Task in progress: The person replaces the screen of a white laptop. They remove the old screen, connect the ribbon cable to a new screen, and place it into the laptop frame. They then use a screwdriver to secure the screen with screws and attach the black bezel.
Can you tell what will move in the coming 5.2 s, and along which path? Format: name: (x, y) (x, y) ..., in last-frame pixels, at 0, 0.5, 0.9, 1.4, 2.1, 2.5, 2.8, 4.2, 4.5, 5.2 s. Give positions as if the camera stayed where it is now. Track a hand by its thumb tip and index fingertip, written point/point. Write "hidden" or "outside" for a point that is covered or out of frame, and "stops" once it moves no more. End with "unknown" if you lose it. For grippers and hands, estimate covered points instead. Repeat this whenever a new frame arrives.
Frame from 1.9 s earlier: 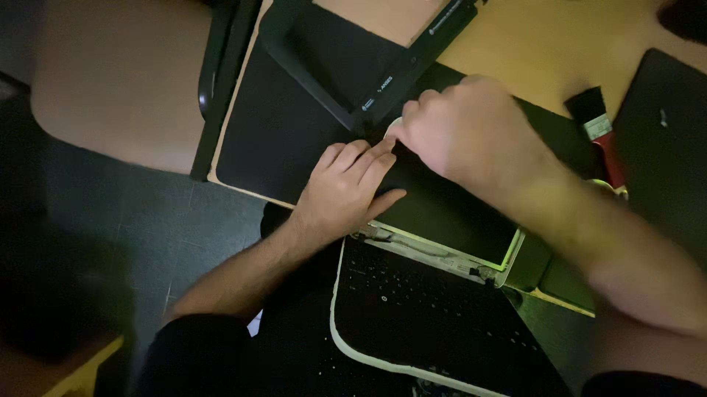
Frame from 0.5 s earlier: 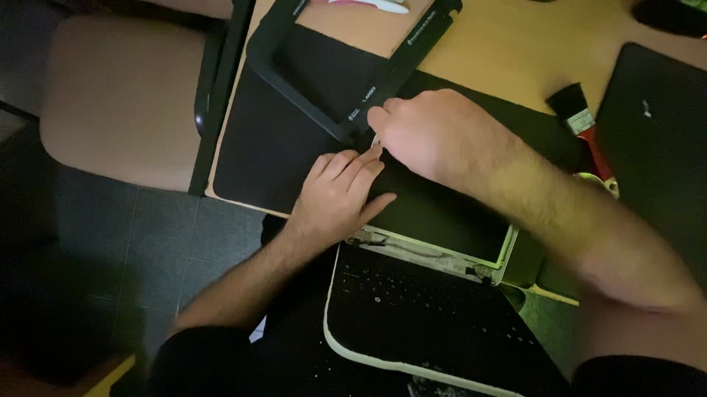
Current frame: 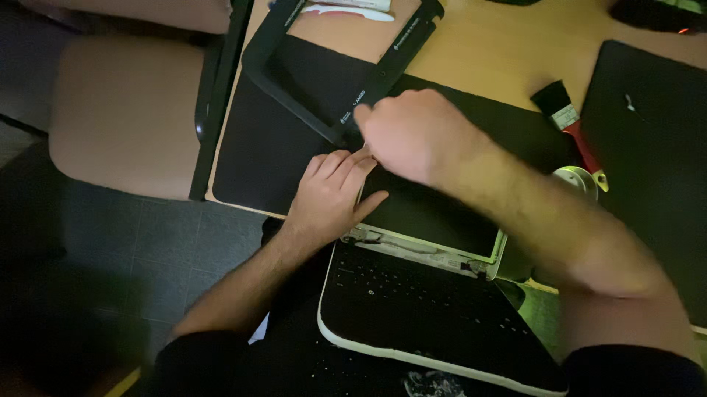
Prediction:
right hand: (376, 142)/(391, 141) (372, 137)/(373, 135) (371, 139)/(360, 127) (368, 141)/(362, 132) (378, 140)/(367, 132) (381, 129)/(377, 140) (385, 132)/(374, 123) (368, 162)/(381, 138) (369, 151)/(386, 137) (375, 137)/(392, 143)

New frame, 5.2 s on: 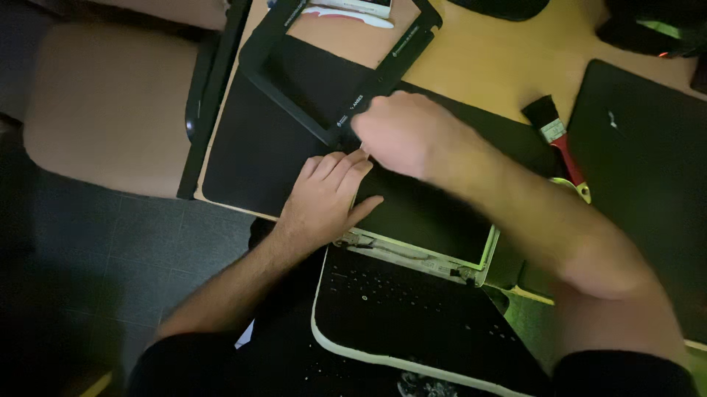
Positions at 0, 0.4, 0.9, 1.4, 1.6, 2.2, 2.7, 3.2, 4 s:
orange-handled screwdriver: hidden (493, 105) (474, 122) (525, 164) (529, 205) (518, 214) (520, 215) (521, 220) (548, 260)
tiny screw: hidden (433, 130) (433, 130) (470, 163) (463, 199) (464, 207) (462, 207) (465, 207) (490, 259)
left hand: (378, 197)/(371, 164) (381, 200)/(370, 165) (385, 204)/(372, 164) (384, 191)/(381, 169) (426, 203)/(435, 196) (468, 204)/(488, 198) (464, 204)/(476, 201) (467, 203)/(482, 196) (474, 266)/(484, 259)
right hand: (372, 141)/(388, 148) (462, 115)/(471, 110) (448, 118)/(454, 117) (513, 164)/(524, 147) (527, 204)/(535, 195) (516, 208)/(520, 209) (518, 208)/(521, 210) (515, 212)/(524, 216) (523, 255)/(549, 253)

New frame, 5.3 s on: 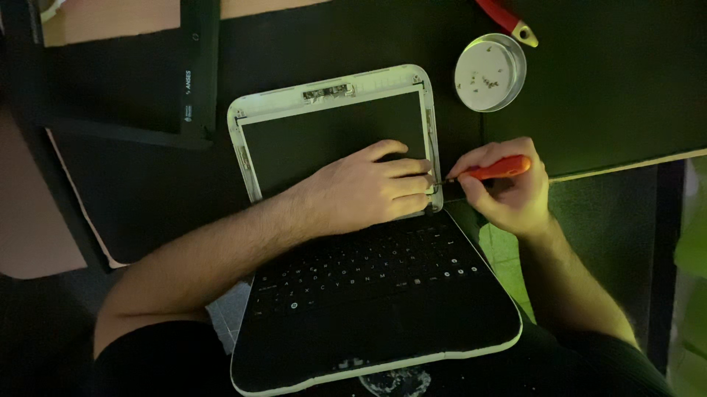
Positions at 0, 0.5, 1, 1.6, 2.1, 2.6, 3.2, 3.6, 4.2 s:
orange-handled screwdriver: (490, 171) (477, 193) (447, 199) (448, 197) (445, 199) (448, 197) (445, 195) (446, 197) hidden
left hand: (415, 199)/(423, 197) (413, 199)/(431, 201) (403, 194)/(422, 198) (405, 194)/(421, 199) (406, 196)/(423, 199) (400, 200)/(419, 201) (400, 198)/(420, 201) (403, 197)/(422, 201) (394, 198)/(420, 202)
right hand: (453, 176)/(481, 161) (454, 196)/(458, 183) (480, 202)/(454, 199) (474, 197)/(442, 190) (454, 198)/(451, 189) (457, 205)/(477, 201) (492, 192)/(469, 197) (479, 193)/(469, 198) (484, 190)/(462, 189)

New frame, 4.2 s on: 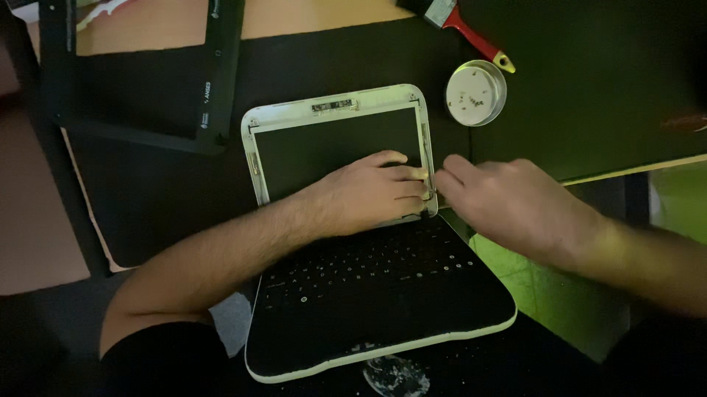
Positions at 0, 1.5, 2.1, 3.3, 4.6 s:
black screen bezel: (141, 53) (142, 46) (301, 102) (343, 159) (335, 163)
left hand: (391, 202)/(415, 205) (222, 150)/(195, 113) (265, 230)/(282, 190) (263, 240)/(257, 225) (267, 236)/(274, 213)
right hand: (474, 191)/(455, 191) (441, 161)/(444, 163) (442, 137)/(413, 120) (434, 208)/(446, 168) (431, 214)/(430, 176)

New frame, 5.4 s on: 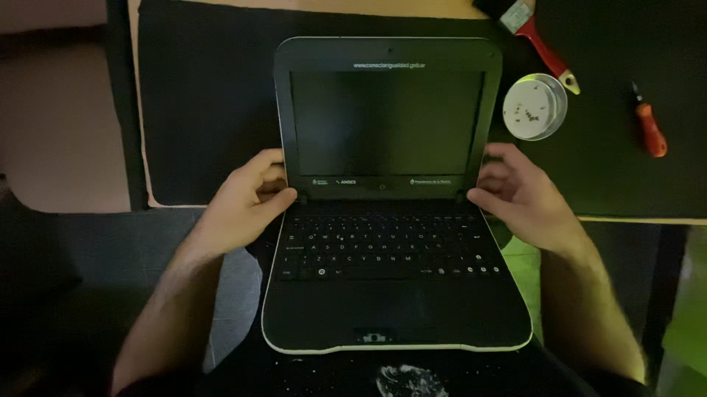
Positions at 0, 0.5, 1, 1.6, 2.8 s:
left hand: (295, 195)/(305, 156) (328, 199)/(294, 151) (347, 190)/(286, 131) (299, 192)/(306, 167) (287, 146)/(301, 152)
right hand: (474, 198)/(479, 154) (443, 205)/(480, 149) (420, 199)/(493, 129) (470, 199)/(479, 187) (483, 138)/(472, 132)

